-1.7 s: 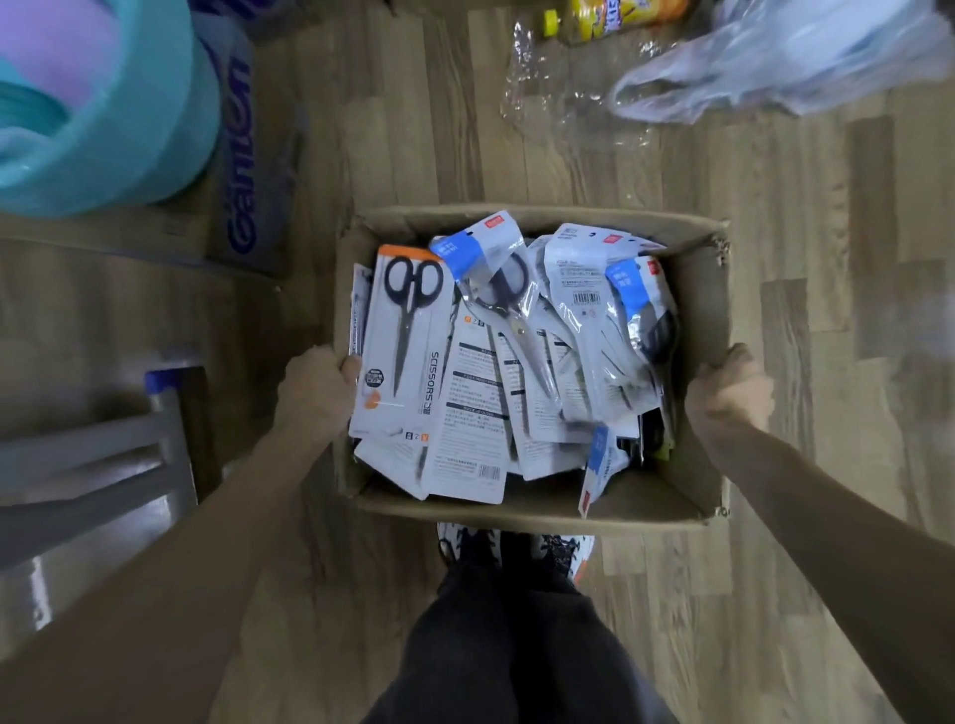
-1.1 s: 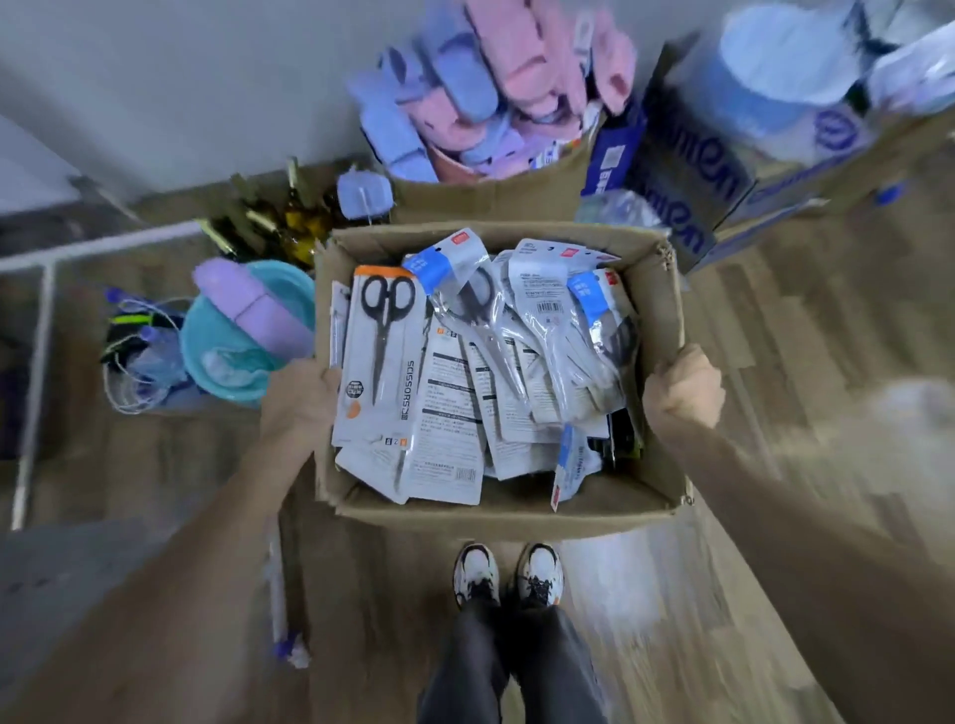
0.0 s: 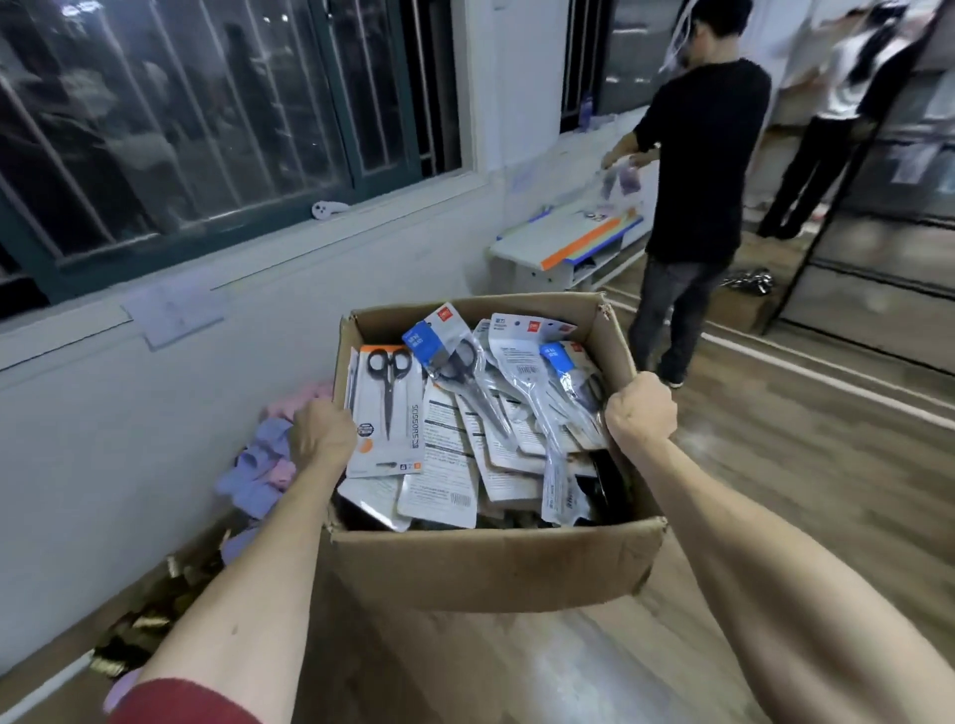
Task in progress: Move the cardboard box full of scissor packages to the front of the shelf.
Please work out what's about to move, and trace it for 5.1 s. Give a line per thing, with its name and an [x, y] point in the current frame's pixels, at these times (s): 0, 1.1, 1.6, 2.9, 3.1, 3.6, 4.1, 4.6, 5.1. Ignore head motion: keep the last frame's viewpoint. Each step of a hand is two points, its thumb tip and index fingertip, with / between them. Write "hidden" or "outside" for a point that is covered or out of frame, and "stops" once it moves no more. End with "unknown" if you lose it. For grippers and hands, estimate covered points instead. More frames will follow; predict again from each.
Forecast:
cardboard box of scissor packages: [492, 448] outside outside outside outside outside outside outside outside
blue and white scissor package: [525, 381] outside hidden outside outside outside outside outside outside
blue and white scissor package: [458, 363] outside outside outside outside outside outside outside outside
orange and white scissor package: [386, 411] outside outside outside outside outside outside outside outside
bunch of white scissor packages: [440, 466] outside outside outside outside outside outside outside outside
left hand: [334, 416]/[333, 423] outside outside outside outside outside outside outside outside

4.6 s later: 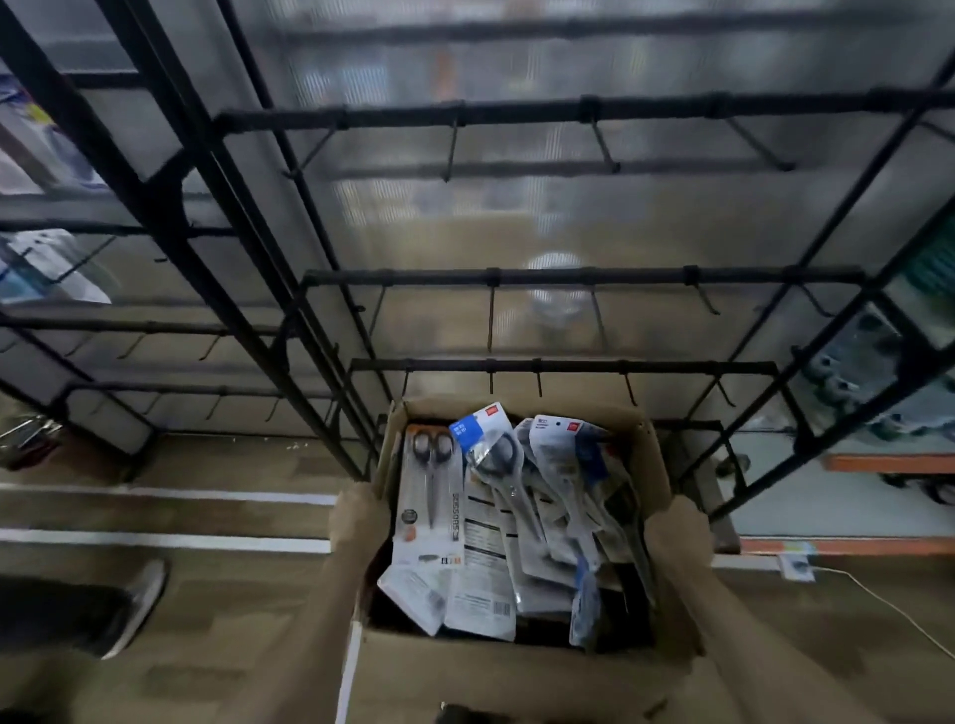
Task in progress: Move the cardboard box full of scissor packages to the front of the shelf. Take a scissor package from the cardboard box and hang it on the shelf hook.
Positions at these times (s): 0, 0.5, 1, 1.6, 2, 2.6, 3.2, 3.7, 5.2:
cardboard box of scissor packages: [525, 549] [498, 568] [482, 557] [485, 593] [486, 574] [489, 583] stops
blue and white scissor package: [561, 470] [533, 497] [509, 499] [503, 551] [509, 534] [512, 551] [512, 551] [515, 550] [467, 573]
blue and white scissor package: [497, 455] [476, 485] [461, 482] [471, 534] [476, 519] [481, 539] [481, 539] [481, 539] [463, 523]
orange and white scissor package: [430, 493] [417, 522] [411, 509] [436, 550] [442, 540] [443, 542] [456, 557] [463, 557] hidden
bunch of white scissor packages: [480, 567] [462, 585] [452, 569] [466, 593] [475, 571] [476, 583] [476, 583] [476, 587] [474, 599]
left hand: [376, 498]/[374, 506] [372, 522]/[368, 536] [370, 519]/[366, 526] [409, 555]/[404, 556] [417, 547]/[413, 549] [448, 544]/[427, 531] [465, 554]/[443, 551] [478, 563]/[451, 545] [478, 563]/[474, 558]
right hand: [659, 517]/[667, 521] [616, 533]/[625, 536] [593, 525]/[602, 523] [559, 561]/[568, 560] [552, 550]/[559, 548] [518, 547]/[527, 536] [487, 577]/[496, 569] [504, 558]/[513, 549] [484, 586]/[476, 570]

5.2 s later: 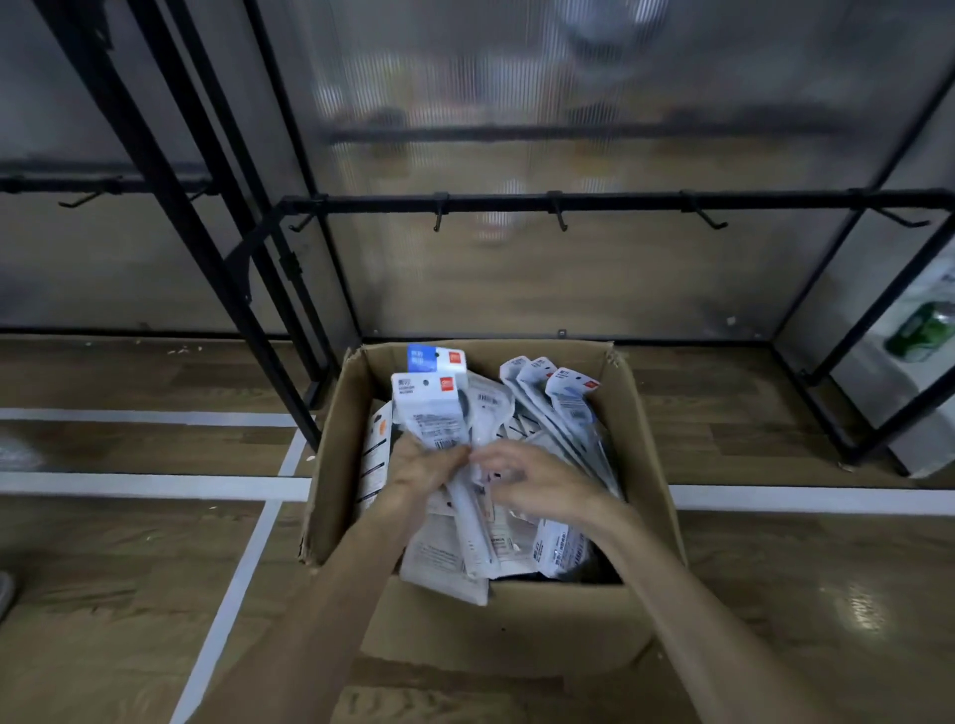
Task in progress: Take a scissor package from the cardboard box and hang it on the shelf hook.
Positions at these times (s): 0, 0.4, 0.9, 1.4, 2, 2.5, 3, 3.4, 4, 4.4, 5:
green scissor package: hidden [477, 465] [546, 203] hidden hidden hidden hidden hidden hidden hidden hidden
green scissor package: hidden [462, 377] [546, 91] hidden hidden hidden hidden hidden hidden hidden hidden
blue and white scissor package: [445, 448] [394, 352] [341, 60] hidden hidden hidden hidden hidden hidden hidden hidden
blue and white scissor package: [439, 364] [417, 264] [383, 22] hidden hidden hidden hidden hidden hidden hidden hidden
orange and white scissor package: hidden [419, 428] [446, 181] hidden hidden hidden hidden hidden hidden hidden hidden
bunch of white scissor packages: [463, 522] [413, 446] [441, 199] hidden hidden hidden hidden hidden hidden hidden hidden
left hand: [471, 454]/[463, 440] [422, 383]/[410, 353] [415, 183]/[412, 166] unknown
right hand: [486, 493]/[467, 463] [502, 382]/[513, 372] [548, 204]/[600, 237] unknown

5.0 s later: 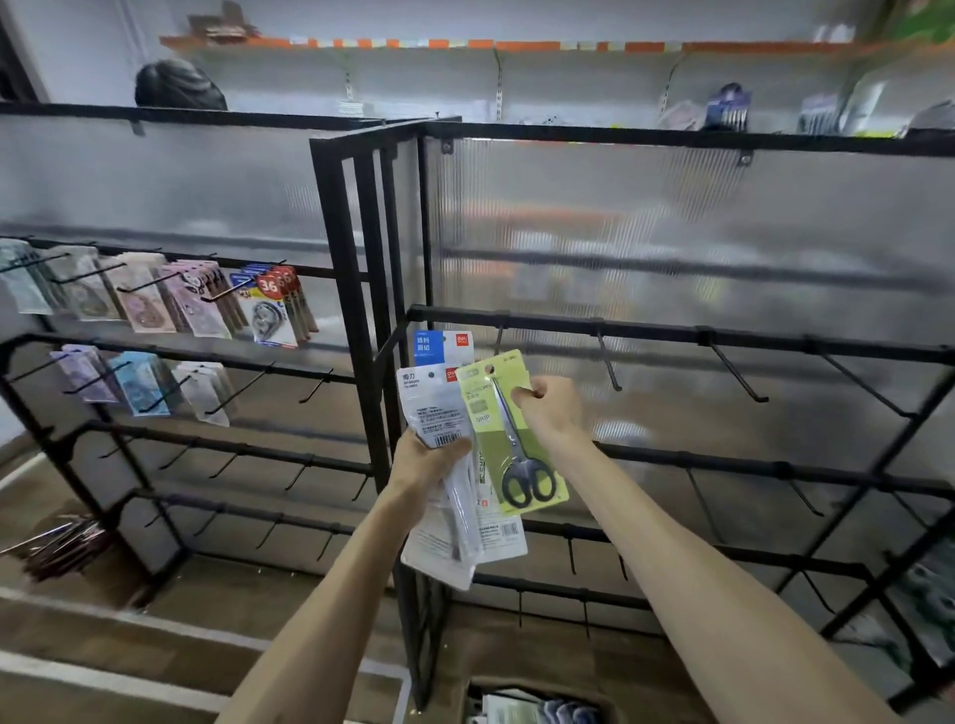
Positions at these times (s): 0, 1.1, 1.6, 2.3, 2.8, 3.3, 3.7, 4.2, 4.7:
green scissor package: [512, 433] [516, 373] [495, 358] stops
green scissor package: hidden [479, 428] [527, 449] [680, 534] [590, 531] [504, 438] [503, 415] [507, 367] [498, 367]
blue and white scissor package: [443, 433] [411, 448] [426, 485] [523, 597] [446, 580] [422, 493] [422, 456] [428, 459] [495, 493]
blue and white scissor package: [443, 349] [419, 371] [436, 388] [540, 489] [447, 464] [420, 402] [425, 373] [440, 380] [502, 406]
orange and white scissor package: hidden [443, 453] [477, 489] [585, 600] [501, 586] [461, 506] [455, 468] [464, 463] [539, 447]
bunch of white scissor packages: [466, 511] [433, 512] [473, 561] [591, 712] [499, 686] [452, 570] [438, 521] [443, 526] [517, 591]
left hand: [470, 446]/[464, 435] [436, 466]/[434, 453] [459, 508]/[456, 490] [563, 621]/[570, 612] [486, 607]/[477, 580] [450, 510]/[446, 494] [443, 468]/[441, 453] [453, 470]/[451, 454] [523, 522]/[512, 492]
right hand: [515, 389]/[509, 399] [528, 344]/[530, 352] [519, 459]/[511, 464] [724, 512]/[717, 498] [606, 468]/[598, 463] [505, 376]/[499, 375] [509, 355]/[505, 365] [507, 372]/[519, 378] [486, 493]/[498, 476]

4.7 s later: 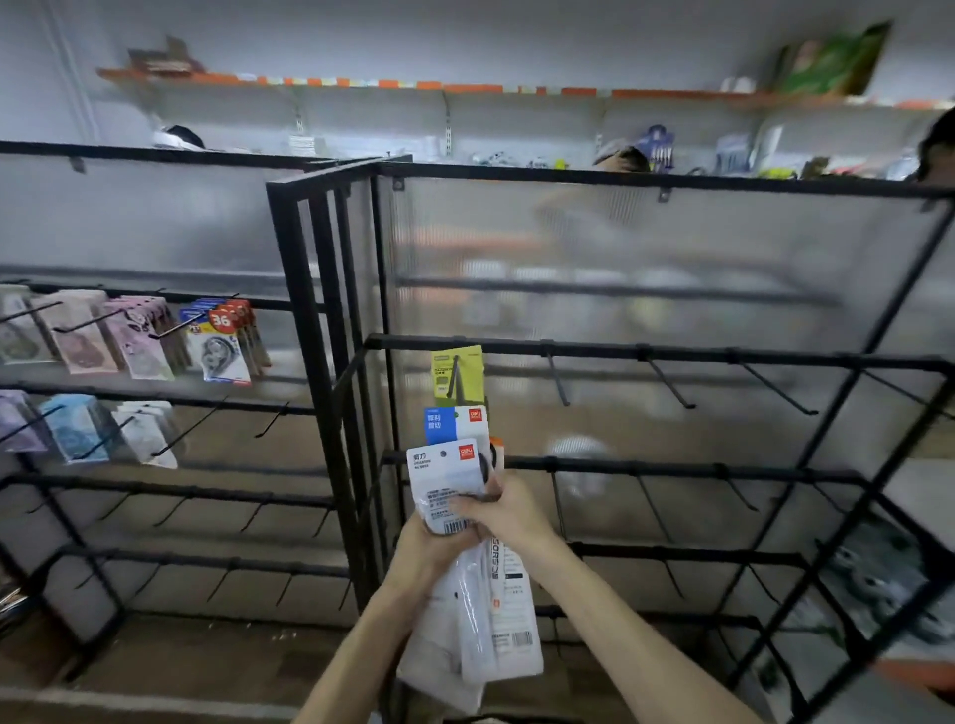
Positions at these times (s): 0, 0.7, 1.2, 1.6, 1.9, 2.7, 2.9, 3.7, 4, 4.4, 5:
blue and white scissor package: [455, 511] [647, 655] [625, 600] [606, 526] [627, 507] [618, 462] [594, 462] [557, 424] [549, 389] [546, 376] [546, 376]
blue and white scissor package: [458, 427] [550, 597] [555, 520] [511, 489] [533, 478] [521, 456] [513, 462] [489, 451] [493, 436] [509, 425] [571, 482]
orange and white scissor package: [495, 463] hidden hidden hidden hidden hidden hidden hidden hidden hidden [494, 501]
bunch of white scissor packages: [480, 605] outside outside [531, 615] [551, 597] [546, 565] [539, 572] [507, 560] [499, 539] [519, 531] [496, 599]
left hand: [483, 536]/[472, 509] [571, 701]/[546, 665] [582, 644]/[564, 602] [523, 567]/[509, 542] [541, 549]/[527, 533] [531, 522]/[521, 509] [523, 529]/[513, 516] [498, 521]/[487, 505] [496, 500]/[485, 482] [516, 486]/[503, 474] [511, 529]/[499, 507]
right hand: [447, 512]/[458, 494] [637, 613]/[632, 607] [583, 555]/[603, 571] [616, 491]/[606, 486] [637, 466]/[629, 468] [619, 414]/[616, 422] [597, 413]/[592, 419] [566, 385]/[563, 406] [555, 359]/[552, 375] [565, 392]/[571, 394] [587, 456]/[586, 449]

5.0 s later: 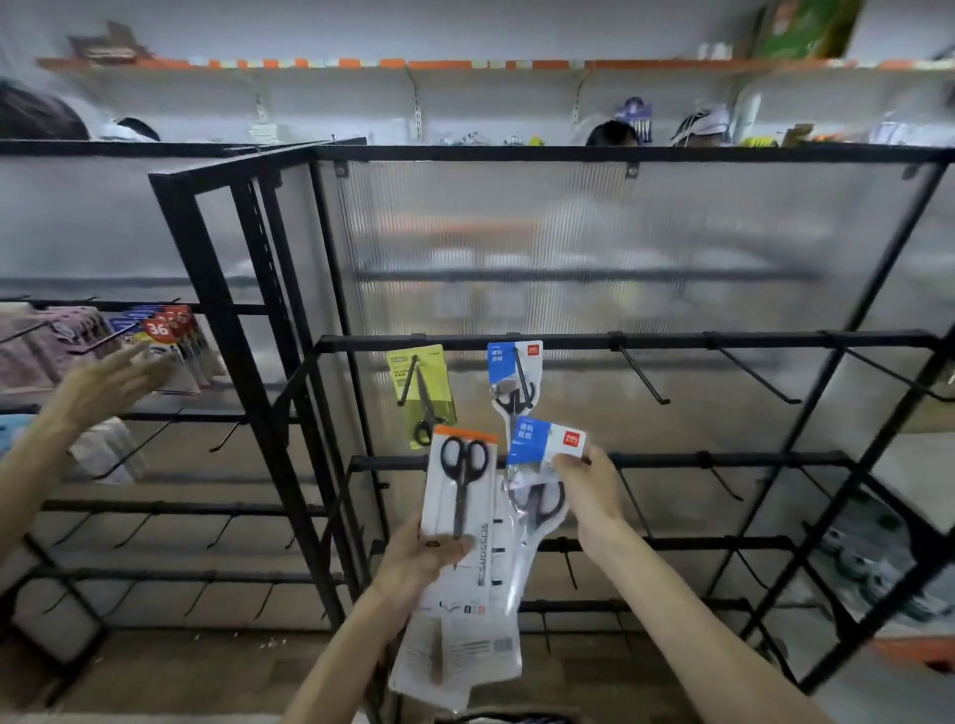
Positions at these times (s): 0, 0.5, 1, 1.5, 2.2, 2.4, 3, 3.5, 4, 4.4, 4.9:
blue and white scissor package: [539, 490] [543, 467] [531, 433] [512, 388] stops
orange and white scissor package: [457, 515] [441, 492] [443, 461] [443, 454] [474, 502] [484, 498] [576, 520] [588, 575] [581, 539] [678, 486] [684, 487]
bunch of white scissor packages: [460, 624] [470, 574] [477, 548] [462, 544] [455, 622] [459, 637] [492, 705] [485, 702] [470, 650] [545, 555] [577, 508]
left hand: [475, 546]/[463, 521] [465, 518]/[450, 497] [472, 487]/[452, 474] [464, 479]/[443, 465] [494, 531]/[477, 512] [501, 542]/[478, 514] [502, 678]/[481, 630] [482, 657]/[454, 621] [468, 610]/[438, 581] [549, 528]/[521, 508] [581, 483]/[553, 467]
right hand: [556, 460]/[555, 453] [551, 409]/[552, 411] [538, 381]/[538, 393] [527, 351]/[528, 369] [495, 495]/[442, 455] [485, 506]/[446, 479] [553, 498]/[570, 484] [588, 531]/[581, 531] [588, 485]/[587, 511] [688, 430]/[683, 458] [682, 427]/[678, 454]

